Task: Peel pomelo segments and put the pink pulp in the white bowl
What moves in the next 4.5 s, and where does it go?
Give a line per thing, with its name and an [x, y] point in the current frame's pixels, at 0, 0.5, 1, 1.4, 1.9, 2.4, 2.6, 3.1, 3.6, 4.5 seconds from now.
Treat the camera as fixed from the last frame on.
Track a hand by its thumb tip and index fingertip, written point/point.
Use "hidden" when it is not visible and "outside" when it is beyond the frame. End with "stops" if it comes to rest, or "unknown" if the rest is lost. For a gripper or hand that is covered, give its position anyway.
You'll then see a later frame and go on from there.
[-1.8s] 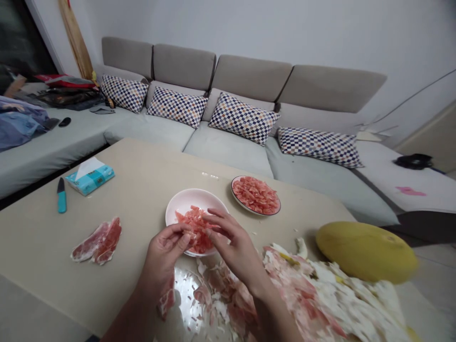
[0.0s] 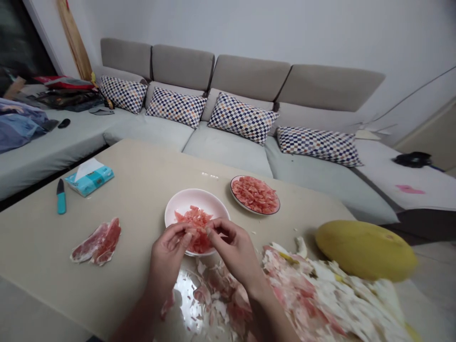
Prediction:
pink pomelo segment: [167, 303] [167, 303] [169, 293] [189, 283] [192, 248] [183, 244] [186, 238] [176, 231] [178, 234] [178, 235]
left hand: [190, 234]/[191, 226] [174, 230]/[176, 225] [165, 281]/[168, 266] [179, 256]/[182, 239] [184, 237]/[181, 220] [179, 234]/[176, 221] [177, 228]/[170, 218] [171, 228]/[163, 217] [172, 232]/[164, 221] [171, 232]/[163, 219]
right hand: [210, 228]/[208, 233] [240, 250]/[244, 264] [251, 268]/[238, 252] [222, 275]/[210, 285] [196, 277]/[196, 250] [200, 248]/[191, 246] [203, 232]/[197, 236] [196, 229]/[191, 234] [190, 244]/[193, 241] [189, 240]/[190, 239]

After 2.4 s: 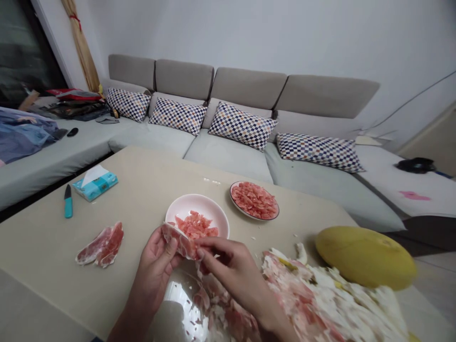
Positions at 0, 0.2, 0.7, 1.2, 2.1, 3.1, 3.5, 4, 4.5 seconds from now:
pink pomelo segment: [180, 241] [183, 236] [174, 231] [177, 234] [177, 235] [172, 232] [171, 230] [179, 237] [171, 235]
left hand: [179, 236]/[176, 225] [177, 231]/[171, 221] [171, 231]/[164, 221] [172, 235]/[165, 224] [171, 235]/[164, 223] [170, 231]/[165, 220] [169, 229]/[165, 217] [176, 235]/[170, 216] [175, 240]/[165, 234]
right hand: [198, 249]/[189, 248] [201, 234]/[196, 239] [195, 233]/[191, 237] [189, 246]/[192, 244] [188, 243]/[189, 242] [197, 236]/[194, 235] [201, 230]/[197, 230] [195, 240]/[189, 240] [195, 240]/[191, 244]

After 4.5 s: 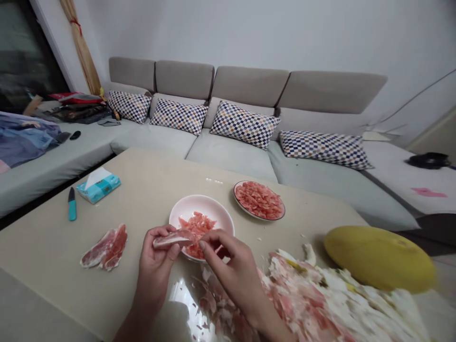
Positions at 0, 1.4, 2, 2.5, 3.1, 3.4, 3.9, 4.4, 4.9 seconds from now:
pink pomelo segment: [175, 239] [184, 264] [180, 254] [181, 270] [183, 274] [184, 280] [181, 284] [182, 267] [185, 263]
left hand: [179, 242]/[168, 236] [191, 268]/[175, 270] [188, 251]/[186, 240] [184, 255]/[192, 249] [183, 254]/[190, 245] [183, 258]/[197, 259] [174, 260]/[192, 262] [190, 266]/[183, 241] [191, 269]/[193, 252]
right hand: [200, 243]/[196, 247] [193, 264]/[202, 270] [190, 271]/[196, 278] [216, 262]/[218, 268] [189, 255]/[198, 279] [193, 255]/[203, 284] [198, 255]/[208, 281] [199, 259]/[190, 237] [201, 253]/[196, 259]

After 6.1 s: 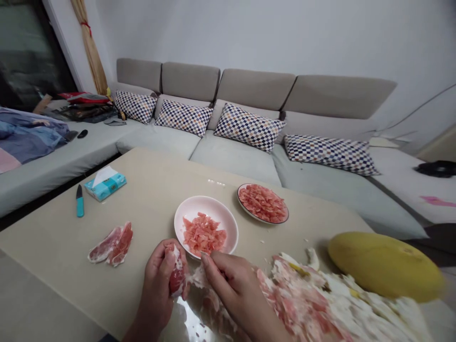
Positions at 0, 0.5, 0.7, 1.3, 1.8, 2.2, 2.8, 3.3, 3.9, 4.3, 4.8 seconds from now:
pink pomelo segment: [177, 272] [185, 260] [188, 261] [210, 255] [207, 265] [203, 271] [204, 271] [203, 271] [208, 279] [197, 260] [194, 251]
left hand: [172, 245]/[179, 257] [181, 247]/[185, 230] [189, 257]/[187, 234] [218, 259]/[213, 246] [213, 272]/[217, 259] [208, 277]/[214, 269] [207, 275]/[215, 272] [207, 274]/[213, 272] [202, 276]/[216, 276] [197, 261]/[204, 257] [198, 254]/[200, 245]
right hand: [209, 256]/[224, 286] [236, 291]/[254, 318] [223, 292]/[245, 328] [237, 278]/[236, 272] [225, 260]/[215, 264] [237, 268]/[225, 272] [222, 275]/[214, 281] [231, 280]/[226, 290] [220, 281]/[215, 271] [230, 241]/[226, 245] [205, 253]/[203, 236]

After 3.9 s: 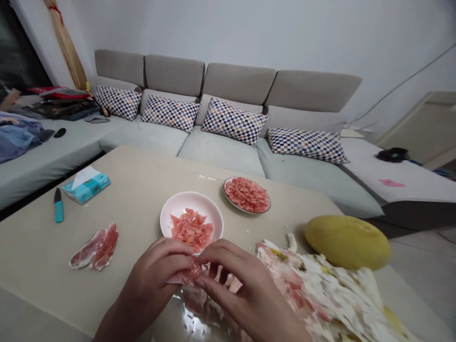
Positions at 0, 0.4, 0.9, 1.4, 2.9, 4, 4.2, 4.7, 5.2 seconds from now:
pink pomelo segment: [187, 274] [179, 256] [176, 247] [174, 247] [163, 235] [167, 269] [167, 277] stops
small piece of pink pomelo pulp: hidden hidden hidden hidden [205, 222] [194, 230] [189, 235] [187, 232] [186, 228]
left hand: [185, 271]/[197, 270] [180, 257]/[187, 252] [182, 249]/[184, 240] [183, 249]/[184, 241] [173, 233]/[170, 227] [174, 270]/[180, 265] [180, 241]/[182, 227] [189, 233]/[187, 225] [181, 225]/[180, 220]
right hand: [201, 274]/[196, 264] [212, 234]/[208, 238] [188, 248]/[187, 231] [190, 238]/[185, 240] [206, 219]/[200, 220] [196, 227]/[191, 225] [191, 232]/[186, 227] [188, 232]/[186, 231] [190, 229]/[188, 224]

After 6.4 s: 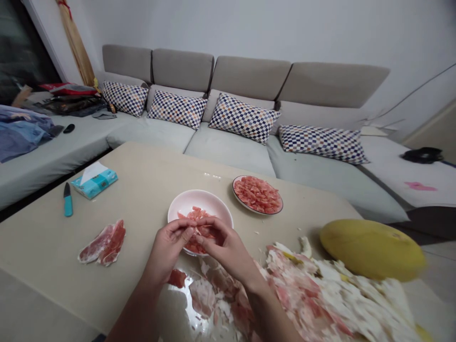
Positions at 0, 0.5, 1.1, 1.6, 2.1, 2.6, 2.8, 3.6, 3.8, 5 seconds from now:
small piece of pink pomelo pulp: [195, 233] [197, 232] [200, 231] [200, 230] [199, 229] [216, 223] [214, 221] [210, 228] [206, 228] [198, 230]
left hand: [195, 227]/[196, 224] [197, 229]/[197, 228] [200, 231]/[200, 229] [199, 230]/[201, 228] [199, 228]/[199, 226] [188, 219]/[187, 217] [195, 223]/[196, 218] [197, 228]/[202, 225] [197, 228]/[204, 223] [191, 224]/[190, 229]
right hand: [197, 234]/[196, 224] [199, 234]/[198, 236] [205, 231]/[200, 233] [205, 229]/[201, 229] [207, 228]/[203, 228] [220, 222]/[216, 224] [220, 218]/[217, 222] [212, 221]/[211, 231] [208, 226]/[206, 225] [206, 232]/[200, 230]

